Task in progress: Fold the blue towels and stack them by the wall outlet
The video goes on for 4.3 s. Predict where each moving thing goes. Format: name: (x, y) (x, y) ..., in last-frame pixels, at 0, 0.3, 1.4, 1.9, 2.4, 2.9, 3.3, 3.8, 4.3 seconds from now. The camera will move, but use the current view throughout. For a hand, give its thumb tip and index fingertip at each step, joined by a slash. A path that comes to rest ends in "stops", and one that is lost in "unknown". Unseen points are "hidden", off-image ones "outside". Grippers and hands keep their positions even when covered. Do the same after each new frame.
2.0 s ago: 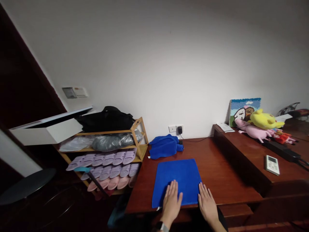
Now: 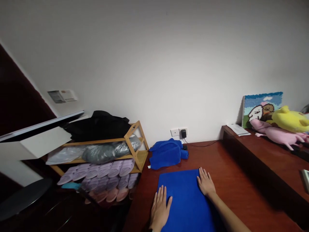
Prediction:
blue towel: (185, 198) (185, 198) (185, 198) (198, 193) (213, 174) (214, 166) (213, 156) stops
left hand: (170, 198)/(166, 185) (195, 183)/(192, 172) (145, 194)/(143, 186) stops
right hand: (197, 176)/(199, 168) (198, 177)/(200, 169) (192, 181)/(192, 172) (194, 195)/(194, 183) (211, 176)/(210, 168) (209, 176)/(210, 167) (209, 164)/(209, 157) (201, 160)/(200, 154) (175, 178)/(171, 172)

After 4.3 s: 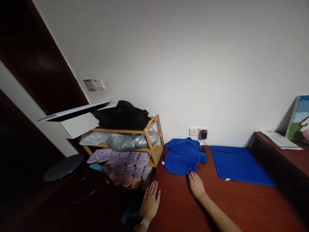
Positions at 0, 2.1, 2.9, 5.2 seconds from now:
blue towel: (182, 158) outside outside outside
left hand: (159, 191)/(158, 182) outside outside (135, 222)/(134, 221)
right hand: (192, 180)/(187, 173) outside unknown

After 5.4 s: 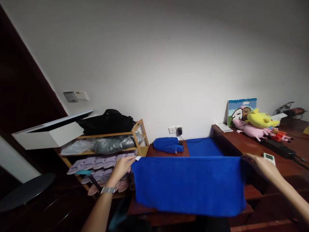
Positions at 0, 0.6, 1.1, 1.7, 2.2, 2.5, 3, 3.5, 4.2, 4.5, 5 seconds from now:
blue towel: (188, 185) (184, 174) (184, 182) (183, 180) stops
left hand: (136, 158)/(137, 158) (134, 192)/(136, 190) (132, 212)/(136, 207) (151, 173)/(152, 168) (152, 173)/(149, 167) stops
right hand: (245, 159)/(242, 159) (237, 183)/(234, 182) (235, 199)/(234, 197) (210, 166)/(210, 162) (211, 166)/(213, 160) (212, 166)/(214, 160) (166, 171)/(168, 164) (211, 165)/(211, 162) (178, 166)/(179, 160) (188, 169)/(189, 163) (214, 165)/(215, 161)

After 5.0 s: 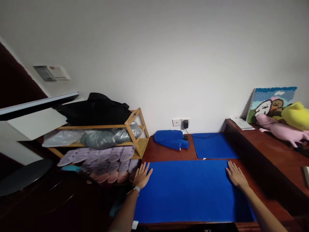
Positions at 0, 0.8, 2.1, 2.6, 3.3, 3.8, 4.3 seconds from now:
left hand: (151, 170)/(149, 163) (151, 194)/(152, 182) (150, 173)/(149, 165) (151, 173)/(149, 165) (149, 180)/(150, 171) (153, 200)/(153, 186) (153, 199)/(153, 186)
right hand: (227, 169)/(227, 162) (231, 169)/(231, 162) (222, 165)/(226, 159) (187, 169)/(188, 161) (200, 178)/(200, 167) (201, 190)/(202, 178) (243, 191)/(240, 181)

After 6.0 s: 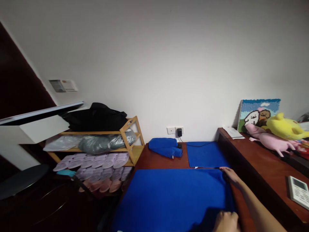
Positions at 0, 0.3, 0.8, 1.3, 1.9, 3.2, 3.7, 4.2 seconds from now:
blue towel: (178, 200) (164, 201) (145, 206) (150, 203) (132, 203) (178, 202) (162, 197) (164, 198)
left hand: (241, 227)/(246, 222) (188, 216)/(189, 217) (110, 226)/(111, 231) unknown
right hand: (222, 168)/(220, 170) (196, 159)/(194, 161) (140, 166)/(138, 167) (136, 176)/(133, 176) (160, 160)/(162, 158) (184, 149)/(179, 148) (174, 217)/(172, 204) (187, 217)/(187, 202)

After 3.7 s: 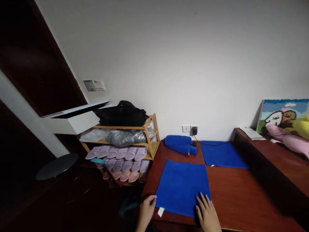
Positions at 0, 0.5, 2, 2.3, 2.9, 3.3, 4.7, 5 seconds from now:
left hand: (155, 199)/(158, 197) (156, 204)/(160, 205) (180, 171)/(179, 164) (173, 170)/(171, 163) (198, 172)/(198, 166) (182, 172)/(180, 165) (181, 172)/(178, 165) (173, 171)/(170, 164)
right hand: (196, 205)/(193, 194) (209, 206)/(206, 193) (199, 170)/(201, 164) stops

